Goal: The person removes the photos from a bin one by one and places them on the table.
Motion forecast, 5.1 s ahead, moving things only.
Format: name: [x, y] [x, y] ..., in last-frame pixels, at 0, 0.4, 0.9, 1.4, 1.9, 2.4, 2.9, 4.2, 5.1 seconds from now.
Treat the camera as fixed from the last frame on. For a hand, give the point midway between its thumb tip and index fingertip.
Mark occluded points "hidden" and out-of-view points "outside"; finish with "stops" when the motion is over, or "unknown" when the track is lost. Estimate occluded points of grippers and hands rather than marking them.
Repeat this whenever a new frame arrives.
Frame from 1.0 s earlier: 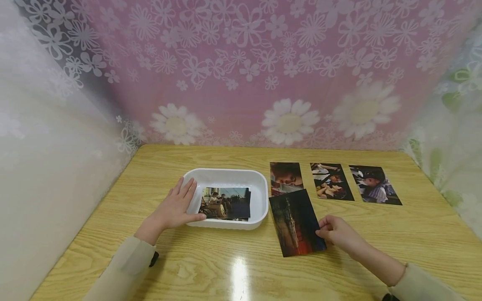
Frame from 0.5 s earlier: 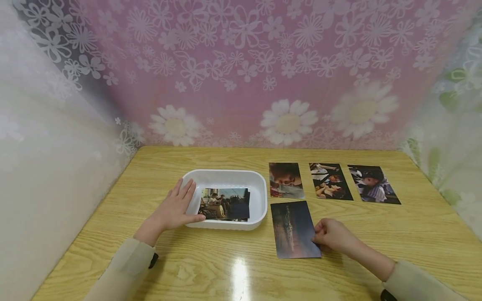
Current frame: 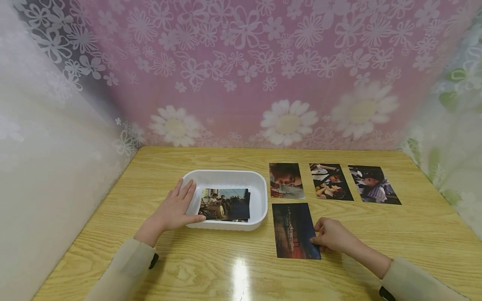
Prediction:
right hand: [318, 237] [317, 235] [306, 213] [283, 198] [251, 194] [239, 202] [236, 203] [240, 207] [238, 191]

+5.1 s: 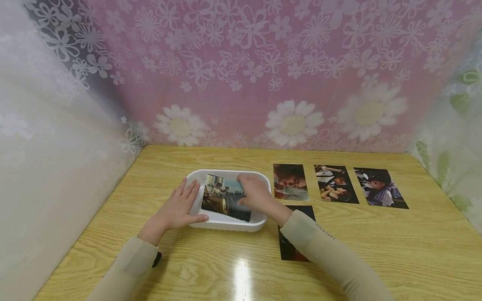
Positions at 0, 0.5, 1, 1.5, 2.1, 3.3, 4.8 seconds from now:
photo of people in a greenish-blue scene: [227, 198] [228, 196] [230, 190] [238, 181] [312, 186] [352, 236] [350, 227]
right hand: [242, 192] [243, 186] [246, 182] [262, 177] [336, 191] [372, 246] [257, 198]

